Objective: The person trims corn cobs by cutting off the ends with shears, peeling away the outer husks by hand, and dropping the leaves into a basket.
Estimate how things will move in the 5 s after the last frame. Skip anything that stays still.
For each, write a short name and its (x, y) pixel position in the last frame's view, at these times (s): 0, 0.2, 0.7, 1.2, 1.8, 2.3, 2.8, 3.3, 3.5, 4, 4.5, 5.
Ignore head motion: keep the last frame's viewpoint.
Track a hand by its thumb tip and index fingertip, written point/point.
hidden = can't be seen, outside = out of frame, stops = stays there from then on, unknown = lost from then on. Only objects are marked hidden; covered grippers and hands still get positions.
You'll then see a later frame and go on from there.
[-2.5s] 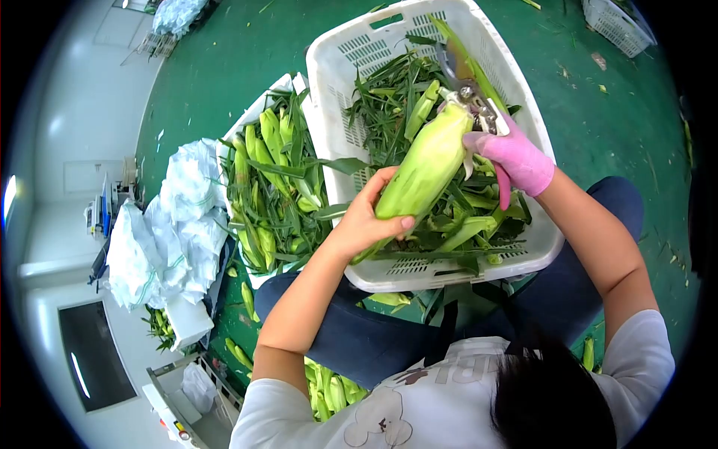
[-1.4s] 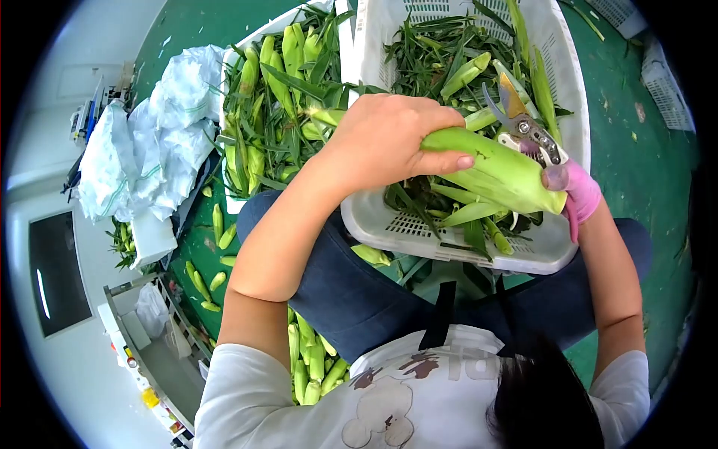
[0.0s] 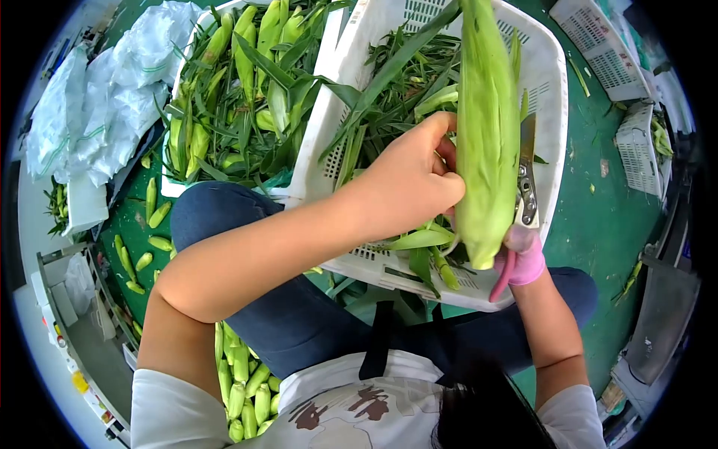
pink-handled pruning shears: (525, 196) (524, 193) (525, 195) (515, 213) (554, 163) (536, 159) (565, 163) (579, 188) (563, 197) hidden (526, 174) (530, 165)
large corn cob in husk: (488, 135) (484, 135) (490, 130) (490, 149) (476, 104) (506, 135) (507, 153) (524, 154) (524, 156) hidden hidden hidden
green corn cob in husk: hidden hidden hidden hidden hidden hidden hidden hidden hidden hidden (241, 30) (273, 16)
left hand: (459, 186)/(475, 134) (458, 141)/(453, 130) (474, 150)/(446, 159) (477, 162)/(448, 169) (458, 125)/(434, 127) (484, 171)/(473, 169) (479, 146)/(472, 165) (492, 172)/(473, 182) (485, 194)/(474, 189) (425, 181)/(418, 176) (256, 30)/(256, 33) (266, 24)/(275, 27)
right hand: (512, 230)/(465, 162) (506, 237)/(470, 172) (489, 233)/(483, 173) (497, 233)/(460, 189) (509, 172)/(522, 145) (510, 169)/(519, 143) (536, 172)/(521, 149) (543, 195)/(530, 159) (541, 209)/(530, 189) unknown

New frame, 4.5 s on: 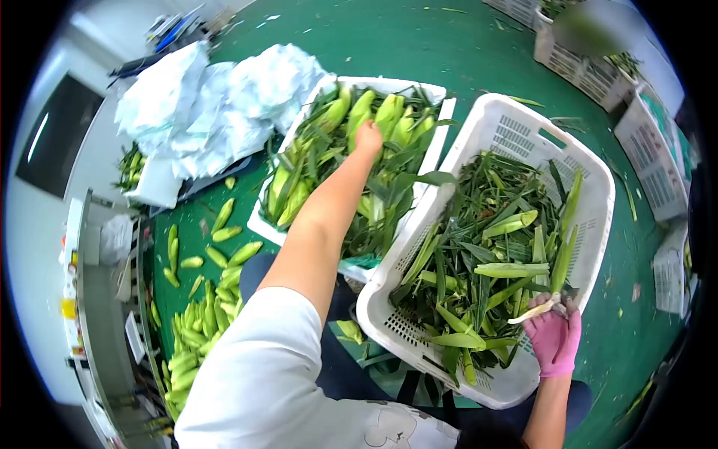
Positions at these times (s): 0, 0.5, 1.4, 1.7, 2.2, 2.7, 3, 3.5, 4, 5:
pink-handled pruning shears: (552, 305) (554, 301) (533, 308) (520, 322) (536, 321) (551, 322) (534, 320) (517, 320) (505, 312) (544, 324)
green corn cob in husk: (361, 114) (399, 127) (492, 270) (489, 314) (511, 283) (489, 280) (498, 301) (204, 272) hidden hidden
green corn cob in husk: hidden hidden (350, 133) (350, 133) (350, 133) (350, 133) (350, 133) (350, 133) (350, 133) (504, 294)
left hand: (374, 121)/(372, 122) (394, 134)/(397, 136) (463, 293)/(469, 254) (469, 315)/(504, 305) (518, 291)/(515, 271) (512, 277)/(511, 252) (508, 313)/(515, 282) (193, 257)/(207, 252) (243, 219)/(247, 215) (460, 319)/(478, 273)
right hand: (577, 304)/(553, 295) (541, 323)/(535, 288) (527, 319)/(528, 314) (505, 347)/(515, 314) (512, 339)/(543, 302) (528, 342)/(531, 328) (516, 346)/(512, 321) (527, 323)/(508, 319) (519, 308)/(504, 306) (521, 344)/(553, 303)

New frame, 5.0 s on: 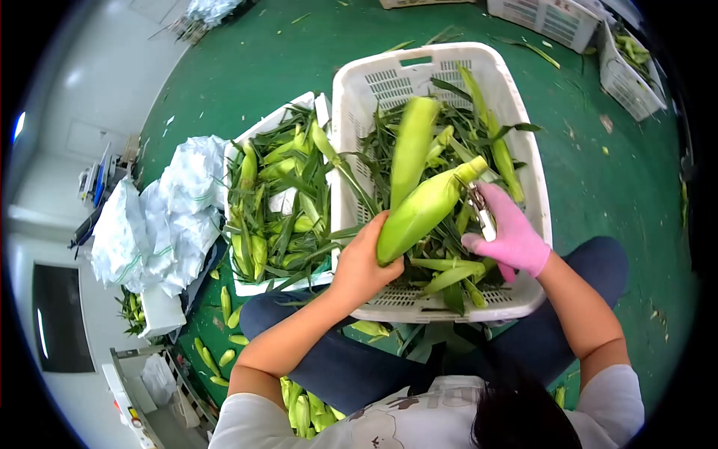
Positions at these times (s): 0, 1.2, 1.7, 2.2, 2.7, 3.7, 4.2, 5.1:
pink-handled pruning shears: (480, 209) (468, 225) (468, 226) (487, 210) (473, 232) (478, 210) (505, 181) (489, 191)
green corn cob in husk: (422, 211) (425, 195) (391, 230) (255, 250) hidden hidden hidden hidden
green corn cob in husk: hidden hidden hidden hidden hidden (349, 158) (453, 219) (412, 177)
left hand: (400, 257)/(384, 211) (434, 221)/(414, 200) (405, 244)/(412, 220) (229, 250)/(271, 211) (228, 435)/(236, 434) (297, 167)/(297, 166) (446, 234)/(439, 223) (413, 195)/(414, 183)
right hand: (470, 241)/(476, 185) (456, 255)/(459, 213) (464, 260)/(458, 244) (489, 205)/(480, 212) (478, 218)/(465, 231) (478, 213)/(463, 219) (499, 208)/(499, 183) (479, 220)/(478, 176)

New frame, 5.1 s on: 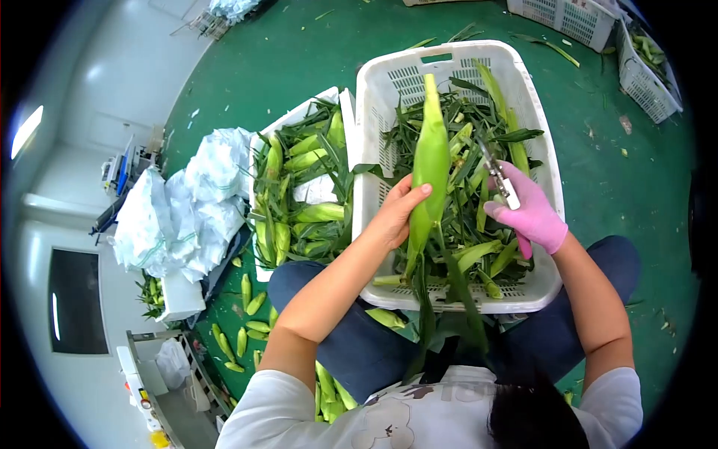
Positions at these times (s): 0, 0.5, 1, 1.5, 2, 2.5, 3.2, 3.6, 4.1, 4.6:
pink-handled pruning shears: (501, 183) (499, 185) (506, 166) (530, 156) (465, 219) (484, 220) (508, 185) (506, 196) (531, 171) (477, 221)
green corn cob in husk: (430, 168) (453, 183) (461, 197) (461, 205) (433, 200) (430, 213) (448, 207) (456, 216) (471, 204) (218, 342)
left hand: (430, 185)/(432, 175) (448, 214)/(439, 177) (451, 224)/(437, 186) (442, 217)/(457, 185) (428, 183)/(441, 183) (441, 221)/(435, 210) (454, 223)/(447, 184) (468, 237)/(455, 192) (454, 237)/(450, 195) (242, 355)/(219, 352)
right hand: (491, 210)/(492, 169) (497, 204)/(498, 182) (492, 183)/(488, 173) (515, 167)/(516, 155) (454, 250)/(462, 214) (480, 239)/(487, 221) (495, 208)/(484, 201) (490, 217)/(480, 203) (519, 188)/(506, 178) (468, 238)/(462, 226)

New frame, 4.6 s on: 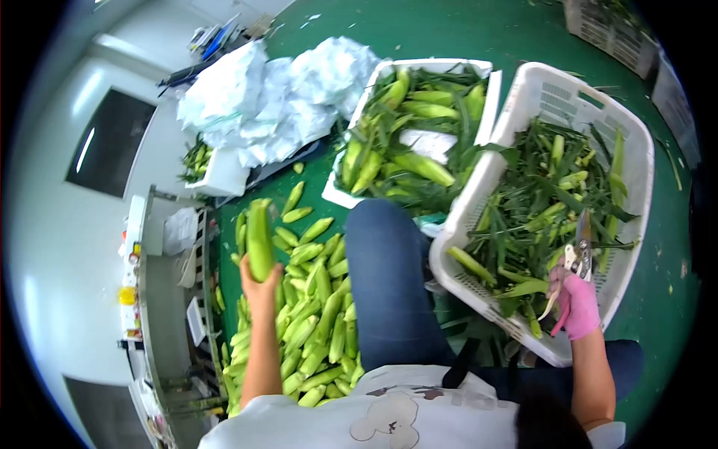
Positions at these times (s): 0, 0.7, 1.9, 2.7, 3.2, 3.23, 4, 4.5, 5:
pink-handled pruning shears: (576, 264) (610, 302) (547, 252) (538, 280) (594, 236) (595, 237) (585, 244) (589, 259) (596, 264)
green corn cob in husk: (260, 239) (531, 284) hidden hidden hidden hidden hidden hidden hidden
green corn cob in husk: hidden hidden hidden hidden (471, 129) (493, 142) (519, 236) (534, 226) (549, 240)
left hand: (279, 264)/(255, 250) (517, 321)/(528, 278) (254, 357)/(262, 353) (367, 155)/(348, 152) (463, 115)/(488, 130) (484, 133)/(504, 144) (531, 213)/(532, 230) (541, 237)/(547, 222) (551, 247)/(557, 239)
right hand: (562, 274)/(561, 259) (566, 318)/(574, 279) (552, 252)/(540, 242) (567, 272)/(540, 269) (576, 257)/(580, 222) (578, 259)/(583, 224) (574, 261)/(576, 257) (586, 285)/(570, 256) (582, 288)/(581, 282)

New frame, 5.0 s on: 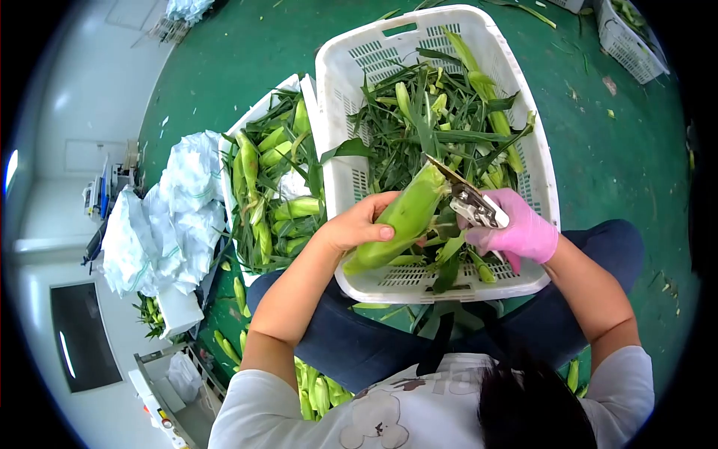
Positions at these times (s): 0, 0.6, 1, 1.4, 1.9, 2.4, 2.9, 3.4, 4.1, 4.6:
pink-handled pruning shears: (472, 202) (472, 217) (469, 204) (451, 191) (483, 241) (439, 234) (418, 223) (440, 201) (459, 191) (452, 196)
green corn cob in husk: (402, 219) (414, 225) (372, 162) (380, 164) (328, 243) (207, 356) hidden hidden hidden hidden
green corn cob in husk: hidden hidden hidden hidden hidden hidden hidden (282, 221) (405, 156) (404, 184)
left hand: (395, 235)/(421, 202) (401, 229)/(431, 223) (346, 144)/(349, 138) (363, 161)/(364, 153) (315, 177)/(373, 168) (194, 360)/(205, 344) (218, 275)/(221, 269) (274, 209)/(298, 213) (410, 197)/(382, 171) (393, 216)/(377, 187)
right hand: (470, 240)/(469, 231) (468, 256)/(454, 230) (470, 229)/(443, 211) (436, 208)/(435, 192) (525, 252)/(468, 261) (446, 206)/(434, 226) (422, 220)/(413, 221) (444, 203)/(429, 207) (454, 225)/(456, 169) (445, 226)/(441, 166)

